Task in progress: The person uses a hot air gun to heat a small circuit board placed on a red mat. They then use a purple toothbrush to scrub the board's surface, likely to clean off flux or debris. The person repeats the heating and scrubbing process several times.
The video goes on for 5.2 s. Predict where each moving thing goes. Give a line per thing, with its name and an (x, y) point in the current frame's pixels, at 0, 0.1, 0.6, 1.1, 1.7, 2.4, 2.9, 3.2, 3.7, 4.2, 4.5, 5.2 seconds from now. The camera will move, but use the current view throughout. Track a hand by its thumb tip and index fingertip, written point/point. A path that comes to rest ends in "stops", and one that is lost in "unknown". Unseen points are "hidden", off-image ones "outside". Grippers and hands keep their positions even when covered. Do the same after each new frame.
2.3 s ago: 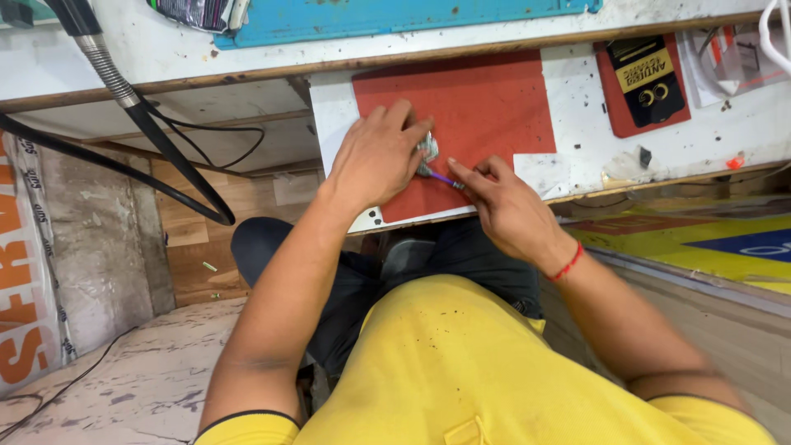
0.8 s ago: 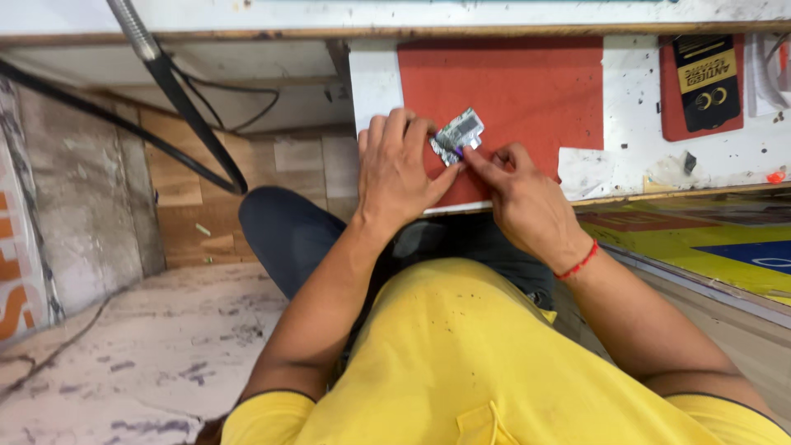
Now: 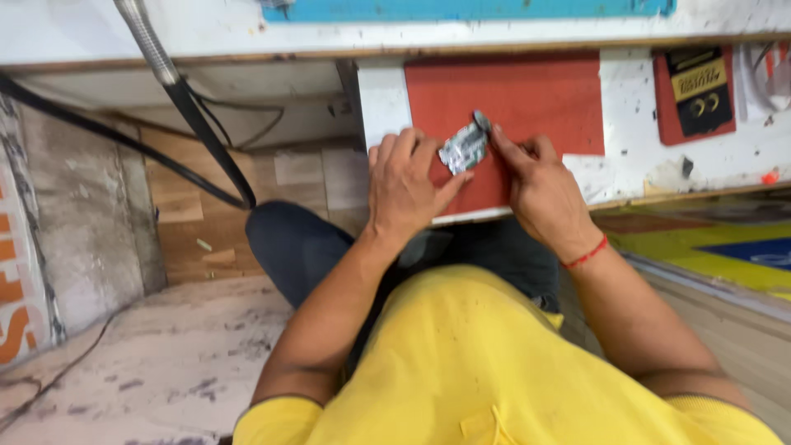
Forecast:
purple toothbrush: (488, 127) (461, 161) (452, 156) (447, 156) (465, 131) (465, 135) (461, 150) (474, 131) (458, 158) (483, 143) (479, 124) (462, 137)
left hand: (465, 177)/(442, 149) (462, 178)/(441, 149) (454, 171)/(432, 142) (450, 170)/(429, 142) (449, 171)/(428, 144) (450, 170)/(429, 141) (453, 169)/(432, 140) (457, 167)/(435, 139) (458, 168)/(445, 122) (462, 172)/(447, 132) (460, 170)/(443, 122) (453, 164)/(441, 126)
right hand: (514, 183)/(482, 147) (509, 184)/(479, 149) (496, 188)/(467, 148) (492, 186)/(458, 149) (492, 182)/(463, 144) (494, 179)/(465, 140) (495, 184)/(468, 143) (502, 172)/(477, 135) (503, 187)/(471, 151) (517, 182)/(485, 142) (502, 171)/(475, 136) (498, 175)/(471, 130)

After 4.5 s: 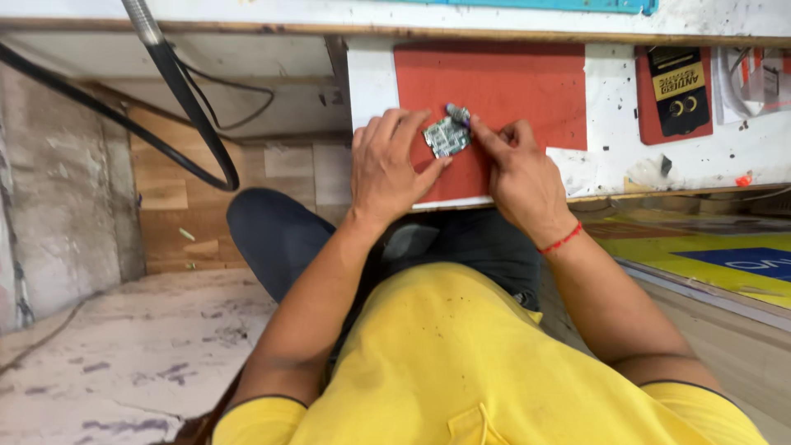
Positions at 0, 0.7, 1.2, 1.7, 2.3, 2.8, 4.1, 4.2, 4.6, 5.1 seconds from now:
purple toothbrush: (466, 119) (449, 132) (452, 136) (466, 125) (458, 143) (443, 127) (462, 129) (465, 119) (459, 133) (474, 111)
left hand: (445, 163)/(429, 113) (438, 157)/(428, 118) (435, 154)/(427, 114) (442, 153)/(425, 122) (444, 156)/(425, 121) (443, 166)/(424, 119) (447, 162)/(429, 129) stops

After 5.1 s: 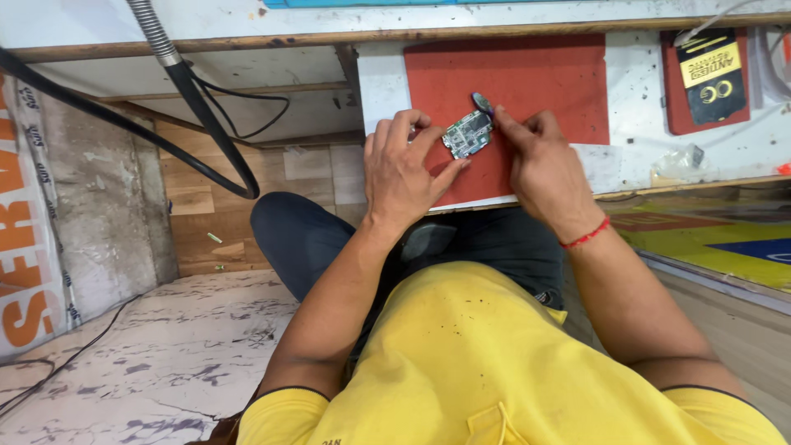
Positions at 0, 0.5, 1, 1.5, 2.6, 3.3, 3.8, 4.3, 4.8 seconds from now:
purple toothbrush: (488, 109) (485, 126) (463, 153) (463, 151) (466, 148) (474, 141) (466, 133) (482, 116) (481, 113)
left hand: (462, 166)/(441, 132) (462, 168)/(439, 137) (459, 169)/(437, 136) (455, 168)/(431, 116) (459, 169)/(441, 135) (461, 170)/(441, 138) (461, 169)/(442, 138) (462, 168)/(440, 141) (460, 165)/(440, 132)
right hand: (514, 164)/(484, 125) (516, 181)/(486, 142) (513, 179)/(481, 140) (499, 185)/(465, 145) (515, 183)/(484, 143) (531, 161)/(492, 131) (536, 133)/(490, 122) (532, 130)/(481, 120) (523, 157)/(488, 123)

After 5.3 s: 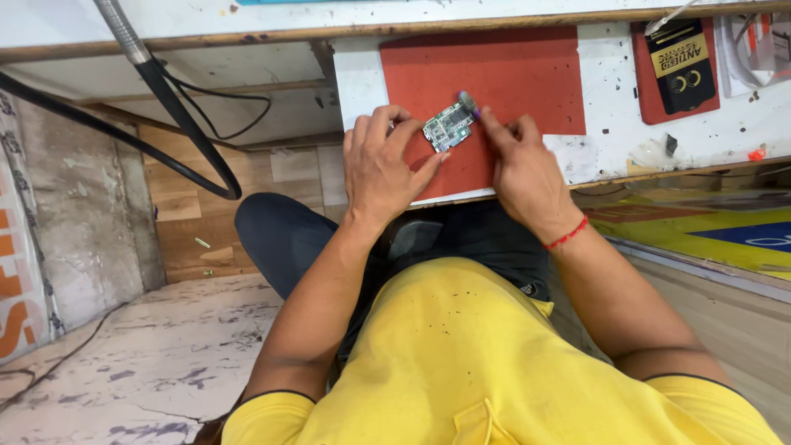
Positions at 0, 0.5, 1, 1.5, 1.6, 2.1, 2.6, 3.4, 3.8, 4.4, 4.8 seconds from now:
purple toothbrush: (473, 109) (469, 110) (466, 117) (468, 121) (437, 153) (448, 145) (458, 130) (458, 127) (449, 140) (480, 102) (458, 142)
right hand: (497, 169)/(470, 128) (493, 167)/(461, 129) (494, 168)/(465, 134) (492, 172)/(462, 139) (489, 170)/(457, 139) (502, 164)/(468, 132) (502, 158)/(471, 119) (499, 158)/(462, 124) (500, 156)/(469, 123) (508, 155)/(474, 123) (510, 167)/(473, 132)

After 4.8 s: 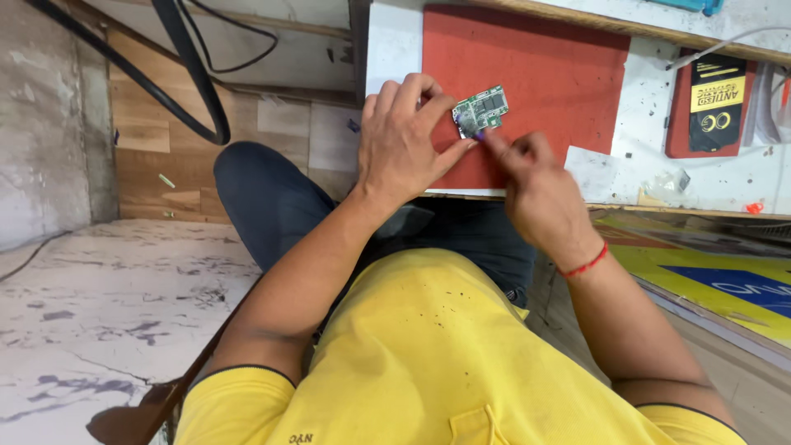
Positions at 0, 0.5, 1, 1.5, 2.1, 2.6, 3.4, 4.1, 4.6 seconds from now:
purple toothbrush: (477, 132) (479, 124) (492, 117) (503, 107) (473, 134) (467, 136) (501, 125) (469, 116) (478, 101)
left hand: (468, 146)/(453, 103) (468, 148)/(449, 105) (468, 150)/(450, 107) (469, 150)/(450, 109) (467, 148)/(449, 109) (464, 146)/(448, 108) (467, 147)/(449, 103) (458, 135)/(446, 101) (459, 132)/(449, 83)
right hand: (524, 170)/(496, 125) (518, 161)/(492, 118) (519, 162)/(493, 118) (518, 165)/(493, 123) (518, 161)/(496, 119) (518, 164)/(492, 124) (525, 176)/(503, 129) (514, 148)/(489, 102) (512, 128)/(478, 99)

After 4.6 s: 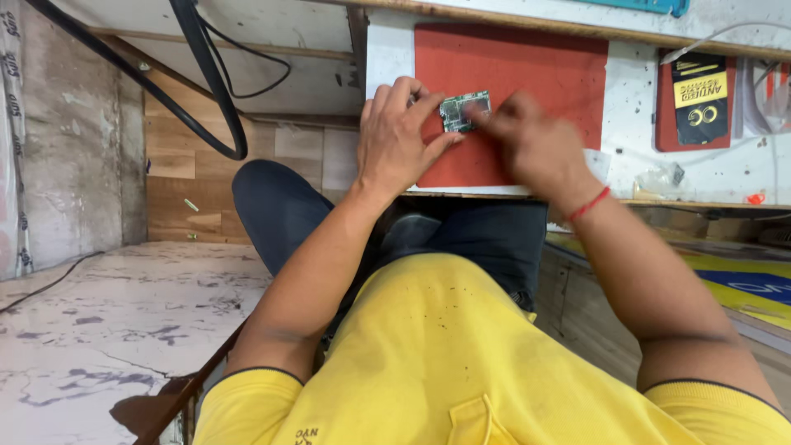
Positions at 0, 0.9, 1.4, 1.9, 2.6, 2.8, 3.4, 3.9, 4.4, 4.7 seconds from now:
purple toothbrush: (471, 112) (472, 142) (451, 110) (461, 144) (475, 103) (471, 108) (453, 116) (461, 113) (468, 107) (454, 128)
small green circuit board: (465, 111) (464, 117) (463, 116) (463, 118) (456, 125) (452, 122) (454, 107) stops
left hand: (455, 141)/(442, 97) (455, 149)/(441, 105) (449, 148)/(436, 100) (450, 154)/(436, 101) (451, 151)/(435, 114) (450, 147)/(434, 110) (447, 133)/(428, 96) (445, 138)/(429, 100) (446, 140)/(430, 103) (445, 142)/(429, 108)
right hand: (505, 136)/(471, 110) (501, 174)/(479, 130) (477, 163)/(463, 124) (491, 177)/(470, 132) (501, 153)/(483, 106) (490, 150)/(476, 106) (476, 153)/(461, 113) (480, 156)/(462, 114) (486, 158)/(468, 118) (485, 163)/(466, 122)

